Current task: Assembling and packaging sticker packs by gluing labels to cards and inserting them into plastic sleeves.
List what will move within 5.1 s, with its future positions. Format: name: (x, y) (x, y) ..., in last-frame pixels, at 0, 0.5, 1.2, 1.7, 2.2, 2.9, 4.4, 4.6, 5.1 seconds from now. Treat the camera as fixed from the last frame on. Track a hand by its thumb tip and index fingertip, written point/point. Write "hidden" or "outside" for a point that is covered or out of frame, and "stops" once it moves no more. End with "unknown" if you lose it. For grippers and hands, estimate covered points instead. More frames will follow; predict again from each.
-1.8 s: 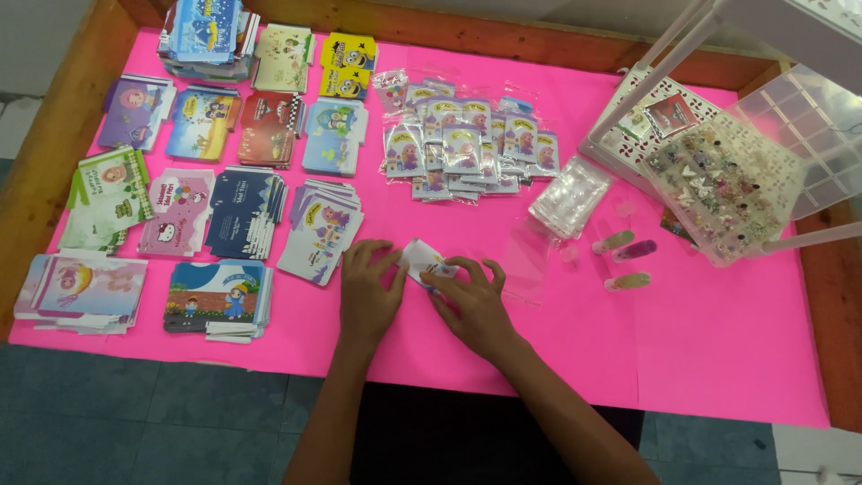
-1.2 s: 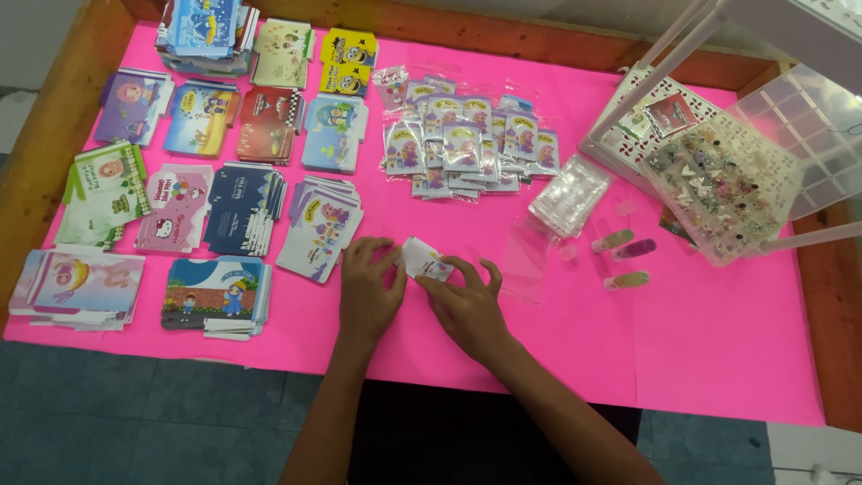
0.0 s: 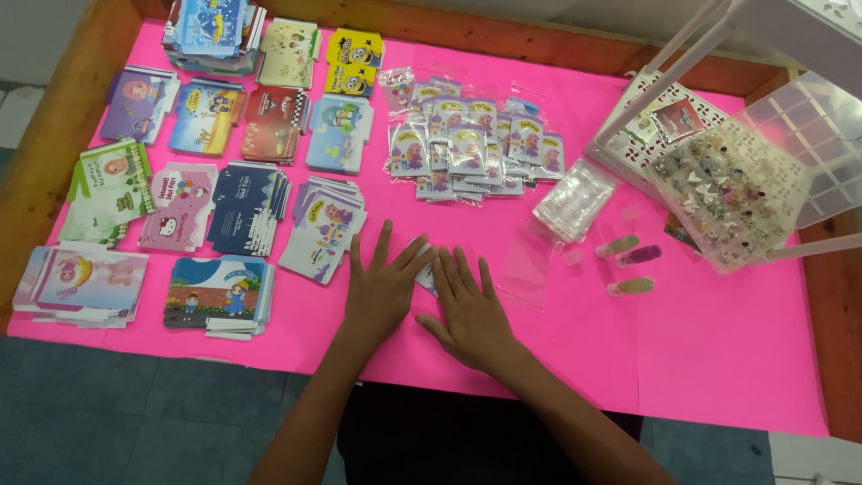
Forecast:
small purple cartoon card envelope: (427, 271) (432, 270) (432, 278) (439, 276) (455, 274) (454, 277) stops
small yellowish glue bottle with white end: (632, 286) (632, 286) (632, 286) (632, 286) (632, 286) (630, 293) (491, 276) (508, 272) (524, 265)
left hand: (410, 271)/(433, 250) (420, 278)/(430, 248) (428, 298)/(431, 270) (433, 271)/(430, 254) (432, 264)/(430, 258) (430, 270)/(429, 262) (425, 275)/(428, 268) (424, 275)/(427, 268) (428, 270)/(432, 262)
right hand: (413, 317)/(432, 262) (424, 317)/(441, 264) (438, 297)/(446, 273) (456, 279)/(459, 247) (502, 273)/(501, 248) (632, 295)/(639, 297) (479, 283)/(492, 269) (491, 279)/(504, 269) (512, 275)/(518, 257)

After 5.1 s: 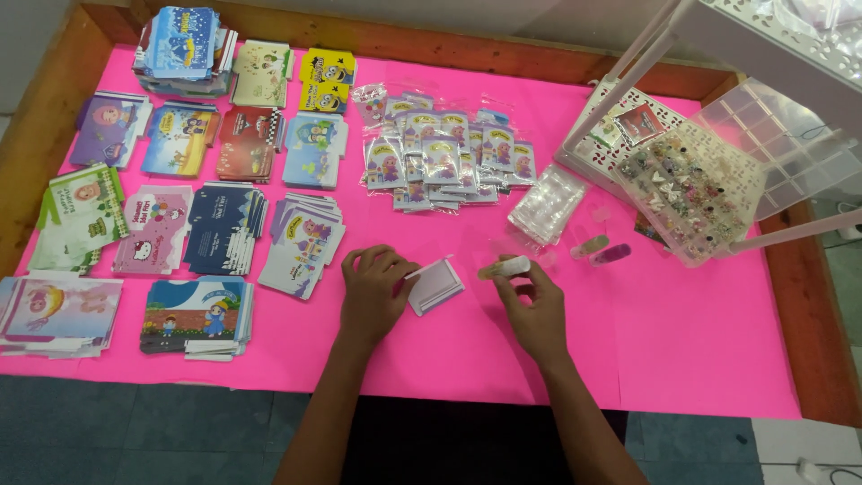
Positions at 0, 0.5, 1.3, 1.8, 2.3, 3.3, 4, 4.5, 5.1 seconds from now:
small yellowish glue bottle with white end: (505, 268) (466, 283) (472, 289) (614, 291) stops
left hand: (412, 278)/(416, 270) (415, 279)/(419, 273) (416, 277)/(419, 271) (415, 278)/(417, 272) (418, 281)/(418, 274) (426, 304)/(433, 293) (414, 303)/(427, 288) (406, 303)/(419, 277) (407, 301)/(417, 270)
right hand: (493, 278)/(499, 261) (457, 296)/(460, 282) (461, 300)/(464, 282) (601, 299)/(611, 280) (593, 299)/(614, 290) (455, 309)/(448, 282) (437, 325)/(439, 293) (448, 311)/(443, 297) (453, 293)/(449, 277)

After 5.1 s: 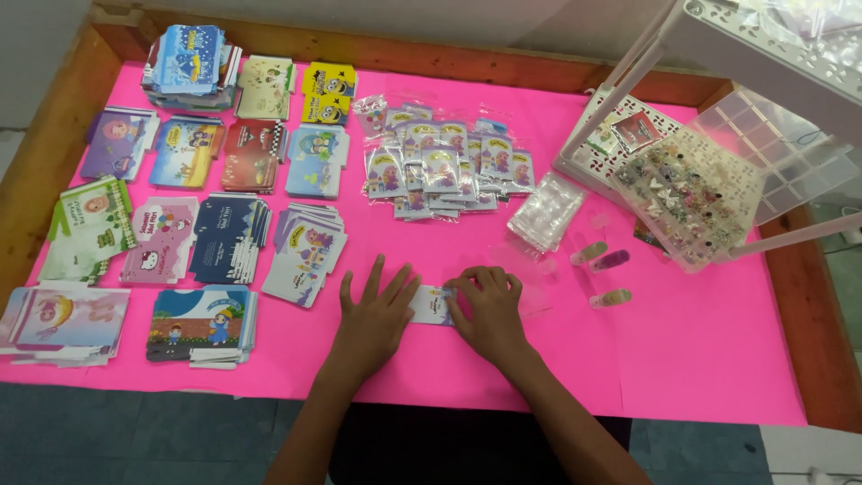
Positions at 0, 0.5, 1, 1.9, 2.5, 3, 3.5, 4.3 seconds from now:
small purple cartoon card envelope: (431, 304) (426, 266) (432, 255) (431, 264) (456, 289) (449, 281) (460, 291) (454, 302)
clear plastic sleeve: (525, 280) (525, 280) (525, 280) (519, 279) (457, 271) (446, 266) (442, 259) (438, 264)
left hand: (407, 310)/(417, 279) (439, 286)/(433, 286) (430, 265)/(429, 278) (423, 273)/(424, 284) (448, 294)/(452, 288) (445, 288)/(447, 283) (433, 277)/(442, 273) (436, 272)/(441, 271)
right hand: (452, 302)/(449, 286) (448, 288)/(447, 287) (434, 293)/(439, 291) (529, 297)/(528, 290) (469, 261)/(454, 256) (456, 280)/(458, 275) (463, 291)/(460, 287) (457, 300)/(457, 302)

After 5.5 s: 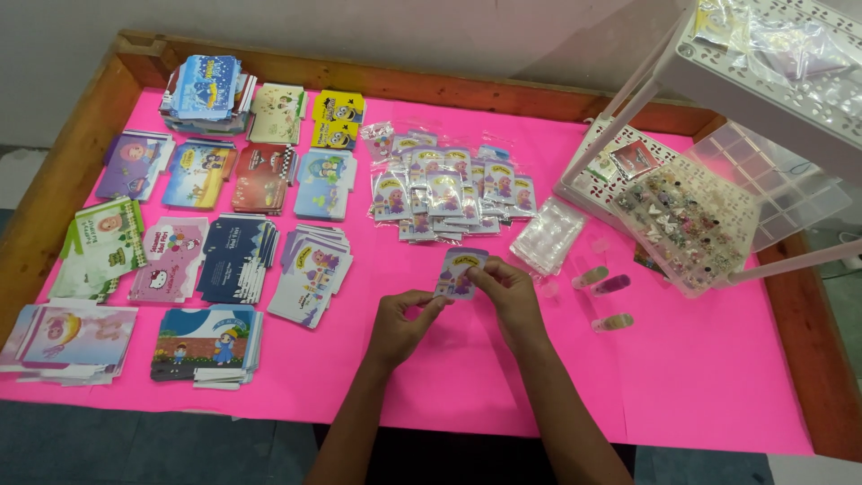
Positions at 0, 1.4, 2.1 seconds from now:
small purple cartoon card envelope: (461, 273) (438, 320) (466, 188)
clear plastic sleeve: (446, 294) (439, 312) (467, 185)
left hand: (446, 301)/(451, 299) (439, 296)/(449, 298) (425, 288)/(431, 279)
right hand: (465, 273)/(466, 278) (463, 301)/(472, 259) (486, 177)/(485, 173)

